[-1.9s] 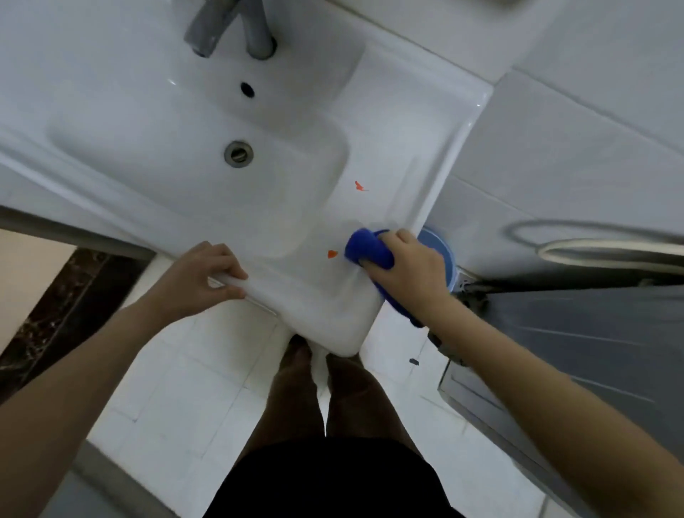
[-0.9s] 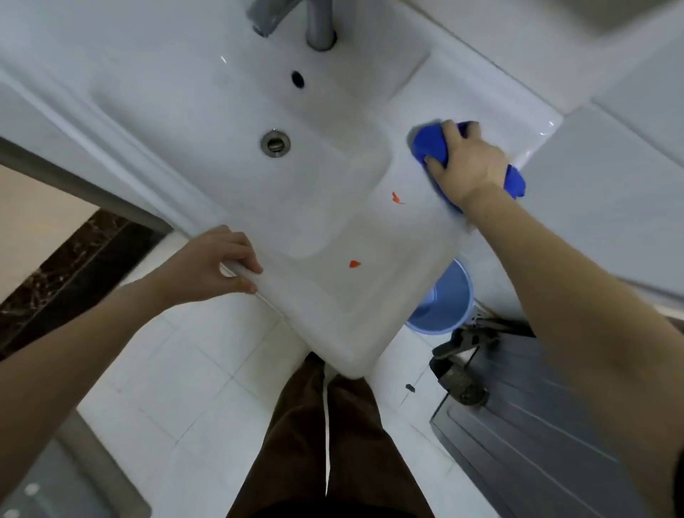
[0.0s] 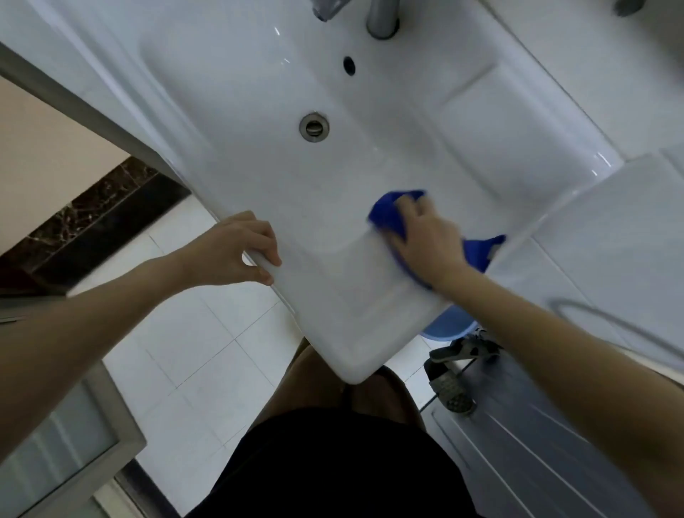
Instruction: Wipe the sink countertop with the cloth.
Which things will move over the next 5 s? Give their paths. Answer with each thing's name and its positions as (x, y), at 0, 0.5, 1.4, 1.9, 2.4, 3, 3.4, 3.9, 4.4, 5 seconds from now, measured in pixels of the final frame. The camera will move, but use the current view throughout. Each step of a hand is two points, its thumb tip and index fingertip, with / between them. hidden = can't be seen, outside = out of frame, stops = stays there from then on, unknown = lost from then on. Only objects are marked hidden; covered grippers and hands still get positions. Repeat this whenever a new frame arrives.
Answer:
blue cloth: (417, 233) (412, 236) (352, 294) (362, 285) (493, 201) (453, 190) (417, 103) (336, 283) (364, 283) (447, 220)
right hand: (388, 225)/(403, 200) (382, 231)/(395, 203) (324, 291)/(340, 263) (336, 277)/(358, 255) (477, 184)/(500, 169) (438, 164)/(457, 155) (395, 74)/(415, 51) (313, 278)/(327, 250) (340, 269)/(360, 249) (429, 199)/(459, 187)

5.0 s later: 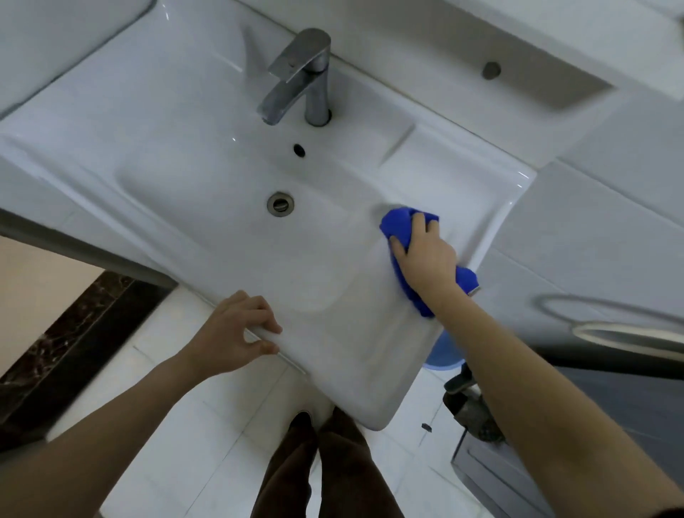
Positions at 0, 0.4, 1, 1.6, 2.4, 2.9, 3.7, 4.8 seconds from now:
blue cloth: (417, 251) (354, 395) (424, 346) (399, 391) (270, 499) outside outside (169, 210)
left hand: (280, 352)/(277, 333) (278, 352)/(276, 333) (279, 352)/(278, 333) (277, 350)/(276, 334) outside outside outside (89, 143)/(92, 148)
right hand: (396, 237)/(418, 221) (326, 377)/(327, 361) (407, 357)/(413, 327) (378, 393)/(390, 369) (256, 513)/(255, 446) outside outside (171, 198)/(211, 193)

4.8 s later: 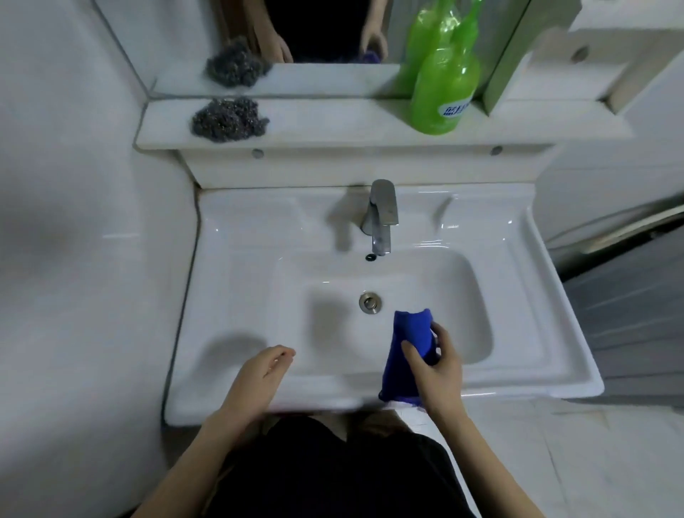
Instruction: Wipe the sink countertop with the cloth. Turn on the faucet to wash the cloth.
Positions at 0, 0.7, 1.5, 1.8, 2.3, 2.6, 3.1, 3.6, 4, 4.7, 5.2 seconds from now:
blue cloth: (408, 355) (419, 288) (367, 292) (385, 299) (374, 288) (377, 288) (374, 292) (356, 284) (371, 309) (383, 304) (367, 291)
left hand: (291, 356)/(300, 357) (387, 215)/(391, 222) (356, 255)/(370, 269) (376, 255)/(378, 260) (363, 247)/(368, 250) (369, 258)/(371, 256) (364, 271)/(369, 282) (350, 283)/(363, 286) (368, 282)/(377, 288) (369, 281)/(376, 282) (359, 268)/(373, 280)
right hand: (406, 346)/(423, 323) (422, 274)/(430, 262) (367, 265)/(355, 273) (376, 270)/(368, 274) (367, 264)/(361, 277) (362, 292)/(369, 293) (378, 277)/(379, 284) (343, 281)/(359, 294) (362, 274)/(369, 293) (370, 265)/(379, 274) (362, 278)/(368, 295)

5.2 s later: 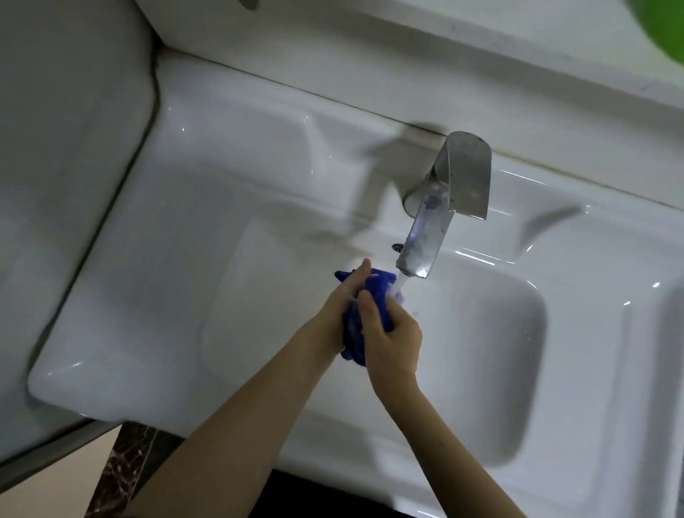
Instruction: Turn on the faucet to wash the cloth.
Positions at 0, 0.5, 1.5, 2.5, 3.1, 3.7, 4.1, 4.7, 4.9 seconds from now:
blue cloth: (367, 310) (386, 340) (381, 341) (367, 316) (350, 280) (360, 302) (386, 323) (321, 326) (315, 324)
left hand: (373, 266)/(387, 290) (383, 292)/(397, 305) (390, 292)/(402, 310) (363, 273)/(374, 287) (335, 259)/(342, 254) (349, 276)/(351, 273) (394, 279)/(405, 290) (319, 287)/(325, 293) (315, 286)/(323, 291)
right hand: (366, 292)/(363, 323) (386, 266)/(395, 287) (394, 275)/(395, 298) (361, 286)/(369, 316) (383, 257)/(372, 268) (397, 276)/(389, 283) (404, 276)/(396, 287) (439, 225)/(462, 174) (429, 253)/(454, 198)

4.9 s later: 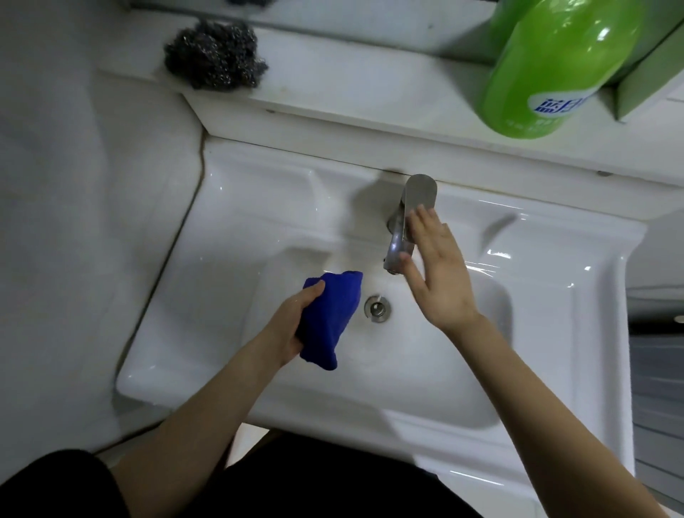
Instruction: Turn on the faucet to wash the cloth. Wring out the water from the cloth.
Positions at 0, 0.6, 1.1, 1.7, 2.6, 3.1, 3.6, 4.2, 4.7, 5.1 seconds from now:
blue cloth: (329, 316) (350, 313) (375, 333) (366, 343) (357, 304) (348, 339) (383, 344) (366, 325) (360, 308) (355, 314)
left hand: (327, 286)/(333, 293) (341, 271)/(345, 273) (315, 325)/(368, 288) (328, 309)/(344, 305) (366, 338)/(359, 333) (362, 354)/(365, 345) (347, 305)/(398, 294) (333, 328)/(328, 326) (373, 355)/(366, 340) (361, 357)/(348, 344)
right hand: (402, 253)/(414, 216) (375, 297)/(364, 296) (368, 334)/(352, 331) (345, 352)/(340, 340) (366, 289)/(352, 275) (368, 338)/(359, 311) (364, 357)/(357, 367) (359, 359)/(364, 341) (366, 296)/(353, 272) (371, 302)/(364, 283)

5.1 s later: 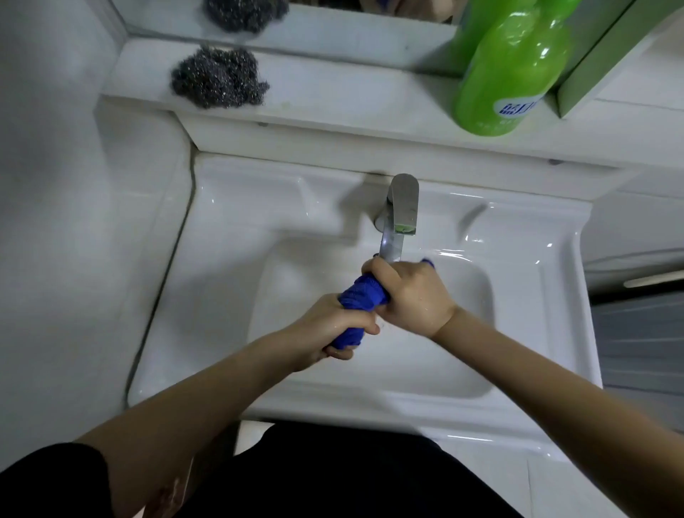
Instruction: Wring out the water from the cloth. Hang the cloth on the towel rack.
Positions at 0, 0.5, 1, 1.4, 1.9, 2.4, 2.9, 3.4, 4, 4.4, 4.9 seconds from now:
blue cloth: (363, 299) (387, 268) (377, 300) (385, 287) (364, 275) (352, 284) (352, 279) (344, 322) outside outside outside
left hand: (374, 335)/(361, 325) (335, 254)/(341, 231) (367, 281)/(375, 267) (346, 278)/(342, 283) (370, 284)/(357, 277) (309, 254)/(314, 254) (253, 251)/(259, 250) (267, 300)/(275, 302) (447, 367)/(463, 368) outside outside
right hand: (375, 288)/(368, 271) (376, 298)/(389, 262) (371, 277)/(361, 272) (417, 265)/(398, 254) (410, 241)/(391, 269) (408, 261)/(391, 274) (454, 268)/(442, 270) (438, 313)/(431, 316) outside outside outside

